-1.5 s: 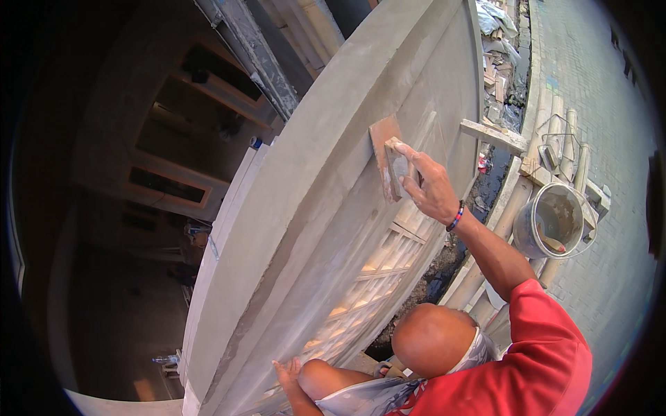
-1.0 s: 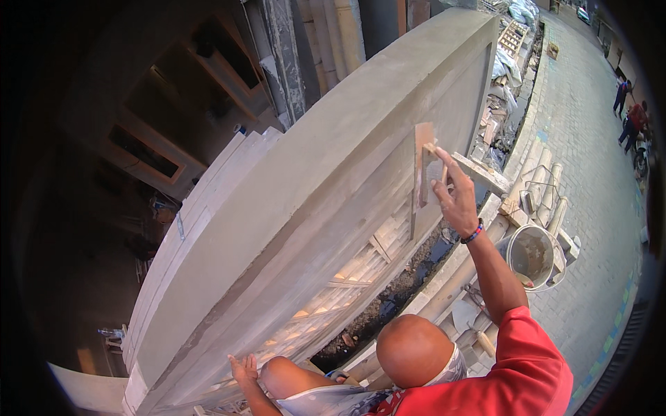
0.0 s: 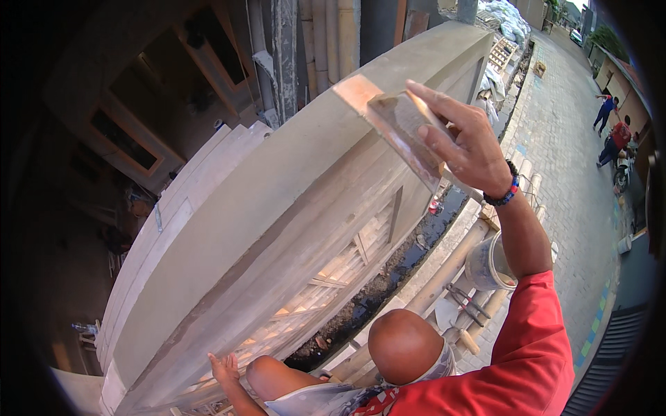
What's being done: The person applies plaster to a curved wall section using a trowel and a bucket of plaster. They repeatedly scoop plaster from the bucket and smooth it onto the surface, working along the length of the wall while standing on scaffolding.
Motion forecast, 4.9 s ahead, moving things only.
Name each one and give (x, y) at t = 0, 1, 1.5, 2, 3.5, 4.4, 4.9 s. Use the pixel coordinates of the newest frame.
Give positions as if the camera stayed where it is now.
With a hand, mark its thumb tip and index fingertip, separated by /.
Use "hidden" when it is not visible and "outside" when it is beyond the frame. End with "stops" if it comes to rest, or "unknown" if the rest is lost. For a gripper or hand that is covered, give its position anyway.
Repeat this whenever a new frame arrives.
wooden-handled plastering trowel: (393, 127) (415, 143) (406, 171) (410, 174) (406, 221) (363, 270) (347, 260)
right hand: (429, 131)/(420, 88) (422, 154)/(438, 125) (417, 175)/(428, 148) (411, 188)/(425, 159) (421, 226)/(415, 207) (377, 277)/(371, 256) (356, 270)/(355, 251)

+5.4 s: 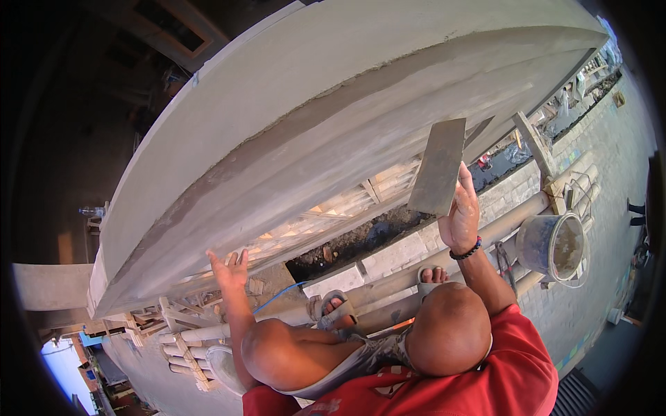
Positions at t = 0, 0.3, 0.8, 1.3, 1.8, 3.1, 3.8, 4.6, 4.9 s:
wooden-handled plastering trowel: (438, 167) (469, 160) (527, 42) (519, 45) (498, 51) (517, 39) hidden (561, 47) (570, 106)
right hand: (449, 185)/(447, 161) (485, 177)/(487, 151) (525, 61)/(549, 42) (509, 75)/(537, 45) (483, 89)/(516, 52) (550, 42)/(523, 3) unknown

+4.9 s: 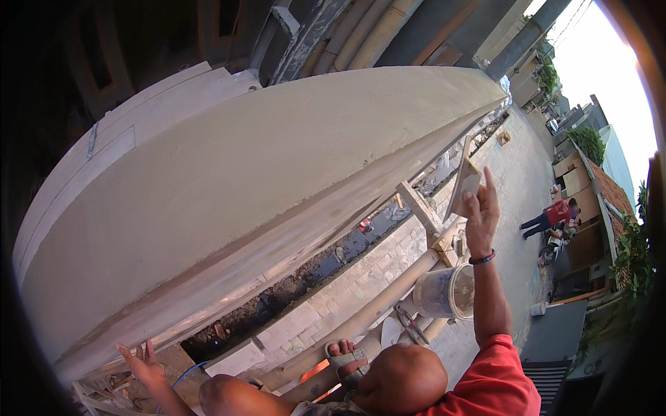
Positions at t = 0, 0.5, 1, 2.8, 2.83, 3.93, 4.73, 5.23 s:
wooden-handled plastering trowel: (463, 181) (488, 129) (505, 124) (444, 287) (444, 289) (474, 165) (417, 153) (436, 141)
left hand: (116, 346)/(119, 344) (120, 348)/(123, 347) (119, 349)/(122, 346) (113, 331)/(118, 329) (111, 332)/(116, 330) (124, 329)/(121, 323) stops
right hand: (465, 191)/(480, 165) (502, 127)/(499, 109) (520, 137)/(519, 99) (447, 281)/(447, 282) (444, 283)/(444, 285) (502, 183)/(498, 143) (467, 155)/(449, 117) (475, 141)/(462, 108)

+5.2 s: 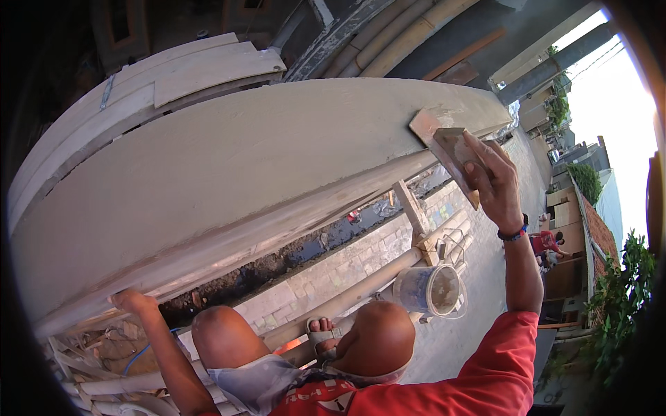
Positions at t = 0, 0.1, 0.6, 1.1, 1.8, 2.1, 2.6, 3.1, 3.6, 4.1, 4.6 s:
wooden-handled plastering trowel: (446, 152) (458, 147) (474, 147) (484, 136) (461, 141) (444, 176) (434, 169) (417, 164) (401, 157) (367, 162) (350, 173)
left hand: (112, 285)/(112, 277) (112, 284)/(110, 279) (111, 280)/(111, 277) (109, 286)/(108, 280) (104, 285)/(113, 278) (97, 281)/(106, 278) (96, 285)/(108, 284) (108, 308)/(113, 306) (128, 314)/(129, 308) (138, 318)/(140, 309) (147, 316)/(149, 308)
right hand: (480, 159)/(474, 129) (482, 156)/(478, 128) (491, 153)/(489, 129) (498, 144)/(496, 123) (461, 152)/(475, 141) (443, 179)/(458, 165) (423, 181)/(447, 161) (398, 186)/(433, 160) (380, 188)/(418, 158) (349, 196)/(384, 161) (337, 210)/(370, 171)

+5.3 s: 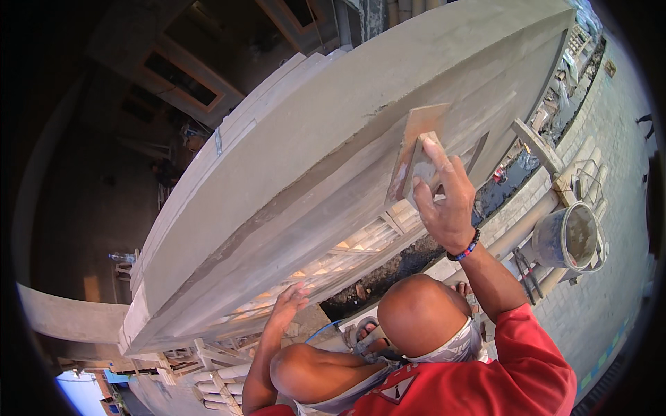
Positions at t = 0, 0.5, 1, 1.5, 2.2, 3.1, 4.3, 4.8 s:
wooden-handled plastering trowel: (415, 156) (478, 207) (576, 237) (578, 235) (427, 113) (369, 151) (361, 195) (359, 195)
left hand: (301, 289)/(302, 284) (308, 284)/(308, 278) (286, 291)/(294, 289) (259, 303)/(262, 301) (232, 290)/(241, 291) (238, 295)/(244, 291) stops
right hand: (419, 180)/(424, 138) (482, 221)/(492, 188) (584, 230)/(585, 230) (590, 227)/(589, 221) (428, 142)/(452, 94) (379, 179)/(386, 135) (369, 210)/(367, 173) (364, 213)/(366, 172)

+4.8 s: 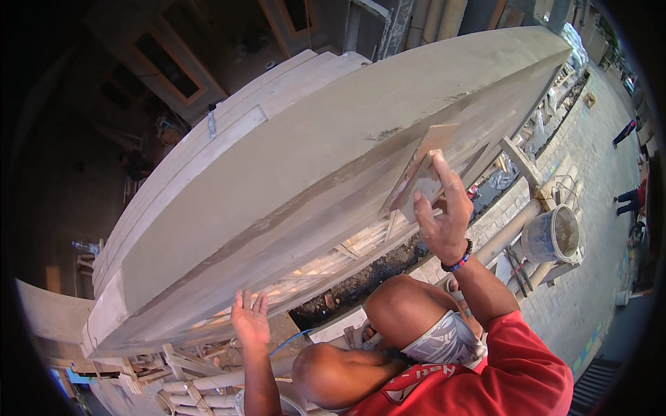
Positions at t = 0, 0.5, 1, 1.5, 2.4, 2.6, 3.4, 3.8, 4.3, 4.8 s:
wooden-handled plastering trowel: (421, 172) (437, 153) (510, 131) (418, 138) (544, 73) (547, 74) (488, 161) (456, 171) (460, 168) (456, 136)
right hand: (419, 191)/(436, 149) (422, 179)/(443, 137) (522, 154)/(523, 109) (456, 134)/(426, 100) (551, 62)/(544, 45) (553, 79)/(555, 57) (495, 154)/(506, 133) (468, 168)/(480, 145) (459, 178)/(473, 148) (449, 160)/(469, 122)

